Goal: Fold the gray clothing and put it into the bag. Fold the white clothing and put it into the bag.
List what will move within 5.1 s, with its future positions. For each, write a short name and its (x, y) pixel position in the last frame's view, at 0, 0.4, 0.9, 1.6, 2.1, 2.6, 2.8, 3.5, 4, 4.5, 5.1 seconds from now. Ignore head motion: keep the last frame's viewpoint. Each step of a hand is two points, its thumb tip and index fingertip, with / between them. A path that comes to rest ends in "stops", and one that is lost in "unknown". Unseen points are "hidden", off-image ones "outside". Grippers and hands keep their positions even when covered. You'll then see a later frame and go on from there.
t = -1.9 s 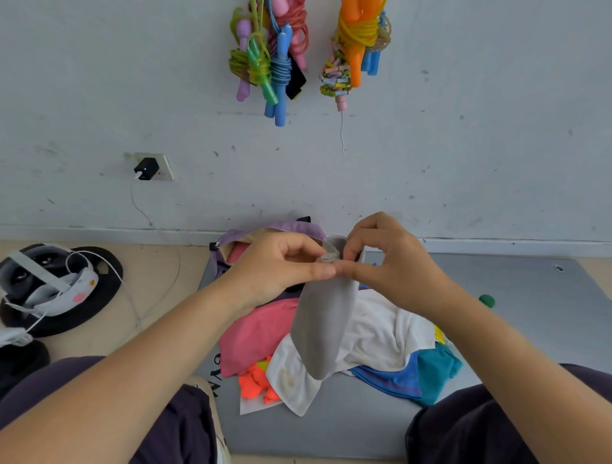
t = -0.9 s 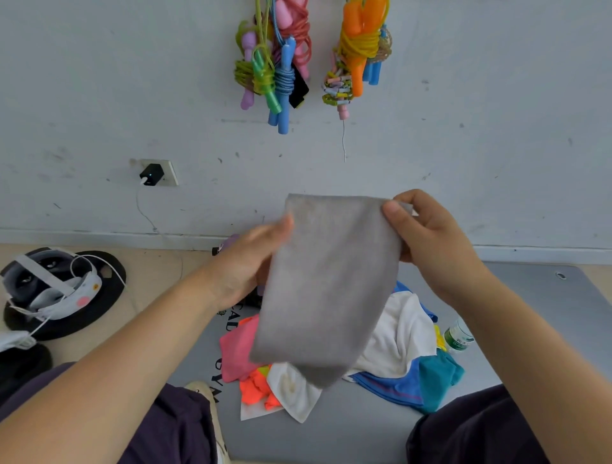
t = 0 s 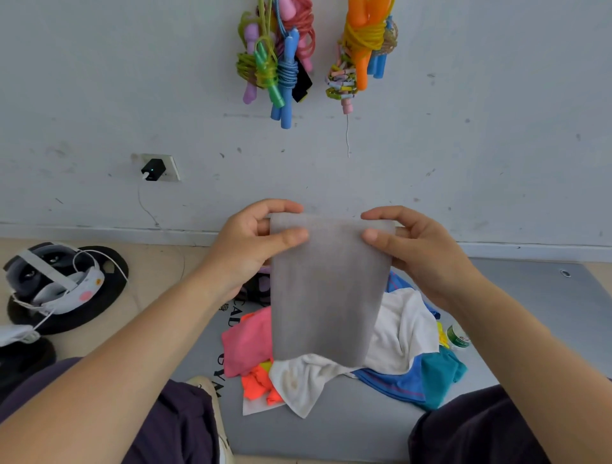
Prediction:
gray cloth: (328, 289) (330, 275) (339, 260) (329, 276) (325, 272) (278, 213) (278, 211) (287, 260) (275, 267) (274, 254) (274, 254)
white cloth: (390, 337) (390, 337) (390, 337) (390, 337) (390, 337) (390, 337) (390, 337) (390, 337) (390, 337) (390, 337) (312, 273)
purple duffel bag: (260, 285) (260, 285) (260, 285) (260, 285) (260, 285) (260, 285) (260, 285) (257, 238) (251, 236) (268, 251) (268, 251)
left hand: (306, 230)/(303, 210) (299, 239)/(296, 217) (301, 221)/(298, 240) (303, 224)/(290, 222) (298, 236)/(302, 246) (291, 195)/(300, 200) (281, 188)/(291, 196) (246, 274)/(239, 274) (253, 265)/(242, 271) (285, 302)/(273, 309) (317, 272)/(314, 281)
right hand: (368, 234)/(361, 220) (365, 241)/(368, 224) (378, 223)/(383, 244) (369, 230)/(359, 222) (360, 246)/(358, 263) (269, 237)/(289, 217) (279, 193)/(277, 205) (291, 260)/(294, 257) (273, 259)/(280, 262) (306, 310)/(307, 303) (317, 264)/(322, 271)

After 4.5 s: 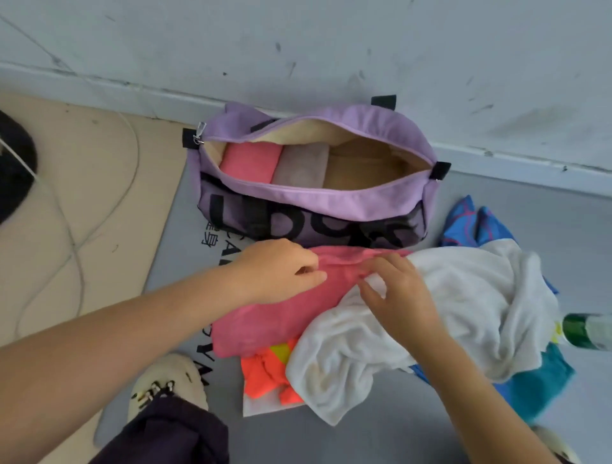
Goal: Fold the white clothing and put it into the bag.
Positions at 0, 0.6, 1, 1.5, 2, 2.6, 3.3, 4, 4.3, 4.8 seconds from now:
white cloth: (449, 301) (452, 325) hidden hidden hidden hidden hidden hidden hidden hidden
left hand: (327, 272)/(302, 280) (476, 280)/(431, 277) unknown
right hand: (361, 284)/(362, 268) (467, 246)/(465, 262) unknown

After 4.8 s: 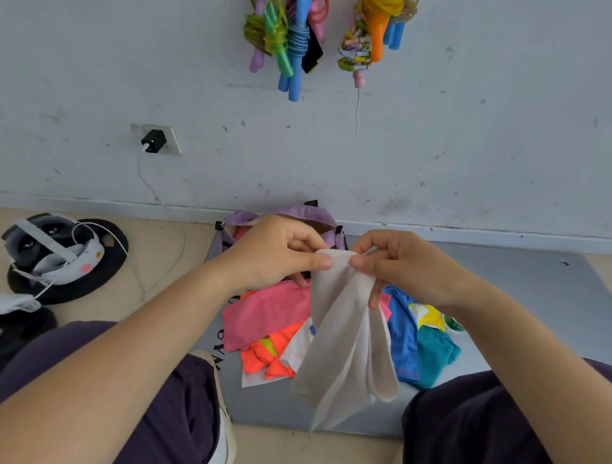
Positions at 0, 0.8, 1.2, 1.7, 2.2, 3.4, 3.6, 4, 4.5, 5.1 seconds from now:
white cloth: (344, 335) (321, 305) (359, 335) (351, 308) (341, 343) (329, 260) (338, 253) (334, 265) (317, 291) (337, 312)
left hand: (330, 261)/(330, 259) (321, 234)/(322, 240) (336, 243)/(346, 250) (347, 272)/(352, 264) (334, 257)/(340, 258) (265, 220)/(264, 225) (268, 208)/(264, 223) (256, 189)/(240, 211) (321, 247)/(321, 245) (345, 258)/(350, 250)
right hand: (351, 260)/(354, 266) (339, 268)/(344, 271) (338, 249)/(350, 253) (349, 265)/(363, 253) (342, 288)/(331, 264) (408, 235)/(404, 233) (419, 221)/(411, 221) (416, 204)/(424, 224) (357, 276)/(335, 264) (335, 251)/(351, 252)

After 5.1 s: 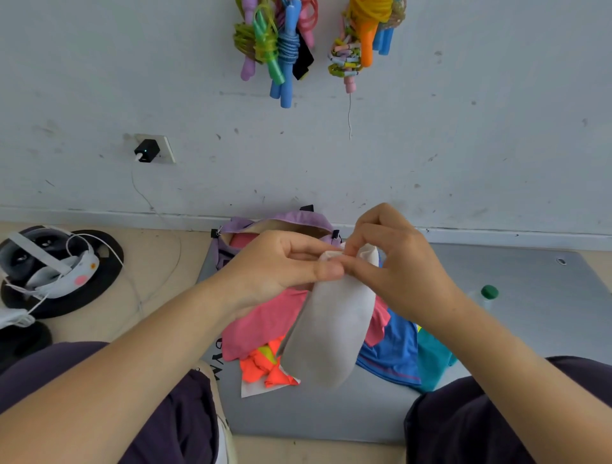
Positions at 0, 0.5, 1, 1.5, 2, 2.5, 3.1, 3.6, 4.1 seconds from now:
white cloth: (333, 320) (329, 284) (338, 275) (329, 272) (333, 289) (335, 282) (333, 263) (335, 269) (343, 258)
left hand: (339, 265)/(345, 257) (290, 242)/(297, 236) (293, 203)/(297, 214) (302, 230)/(311, 231) (308, 243)/(311, 216) (311, 236)/(293, 238) (309, 231)/(319, 227) (313, 262)/(306, 220) (287, 214)/(273, 227)
right hand: (330, 259)/(346, 259) (370, 255)/(373, 253) (378, 214)/(380, 232) (380, 238)/(358, 234) (370, 241)/(364, 215) (368, 240)/(378, 244) (370, 236)/(375, 189) (356, 270)/(358, 230) (374, 226)/(379, 239)

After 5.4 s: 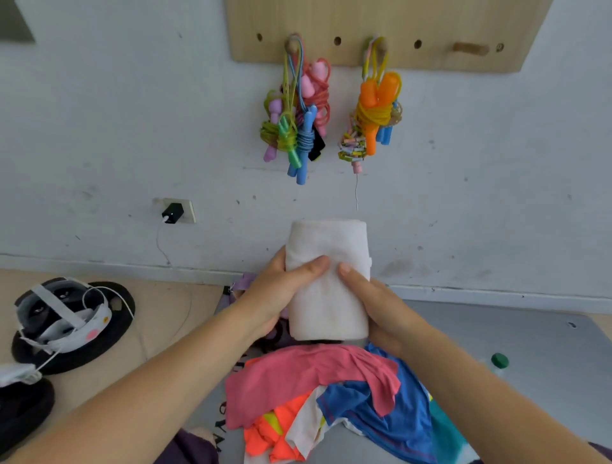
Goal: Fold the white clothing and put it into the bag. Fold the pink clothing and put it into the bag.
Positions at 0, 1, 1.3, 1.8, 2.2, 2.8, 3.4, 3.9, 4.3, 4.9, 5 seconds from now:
white cloth: (328, 280) (311, 304) (309, 319) (308, 302) (308, 302) (308, 302) hidden hidden hidden hidden hidden
pink cloth: (306, 371) (306, 371) (306, 371) (306, 371) (317, 364) (322, 347) (371, 329) (341, 371) (346, 354) (385, 400) (380, 405)
purple duffel bag: (273, 330) (280, 298) (279, 292) (285, 293) stops
left hand: (331, 261)/(321, 248) (280, 314)/(271, 314) (281, 307)/(279, 310) (296, 312)/(290, 310) (311, 348)/(307, 348) (346, 334)/(332, 334) (371, 351)/(362, 353) (350, 321)/(360, 317) (350, 334)/(355, 309) (358, 343)/(360, 349) (364, 348)/(345, 357)
right hand: (334, 266)/(319, 271) (305, 299)/(312, 295) (303, 301)/(306, 305) (319, 317)/(320, 326) (342, 352)/(340, 352) (345, 334)/(347, 328) (399, 295)/(408, 320) (360, 322)/(363, 336) (361, 320)/(362, 329) (359, 343)/(352, 344) (364, 341)/(359, 343)

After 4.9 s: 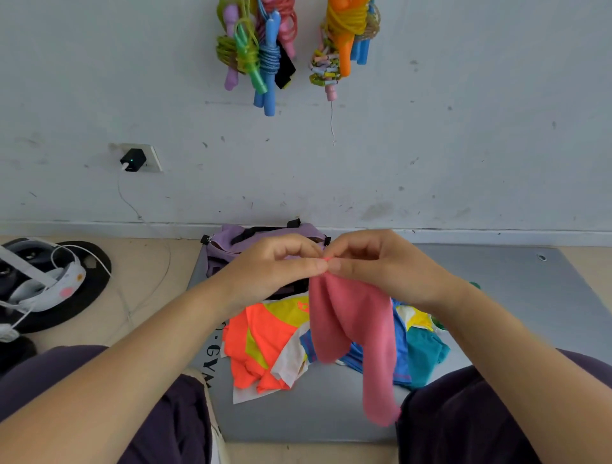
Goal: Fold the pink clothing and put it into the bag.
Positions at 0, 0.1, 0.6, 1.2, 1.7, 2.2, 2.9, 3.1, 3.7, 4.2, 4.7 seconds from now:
pink cloth: (356, 320) (350, 324) (320, 290) (302, 318) (332, 317) (313, 314) (315, 305) (322, 309) (304, 317) (329, 327) (331, 318)
left hand: (327, 265)/(328, 271) (331, 267)/(311, 277) (285, 235)/(274, 253) (300, 217)/(304, 241) (329, 257)/(319, 278) (322, 254)/(326, 248) (312, 272)/(310, 241) (310, 273)/(309, 256) (302, 254)/(303, 254) (311, 243)/(308, 248) (317, 251)/(326, 255)
right hand: (327, 265)/(320, 267) (332, 263)/(328, 265) (374, 216)/(373, 222) (327, 254)/(321, 261) (326, 252)/(323, 261) (326, 271)/(318, 274) (322, 265)/(309, 252) (330, 260)/(334, 266) (330, 277)/(322, 267) (314, 272)/(316, 273) (319, 258)/(331, 259)

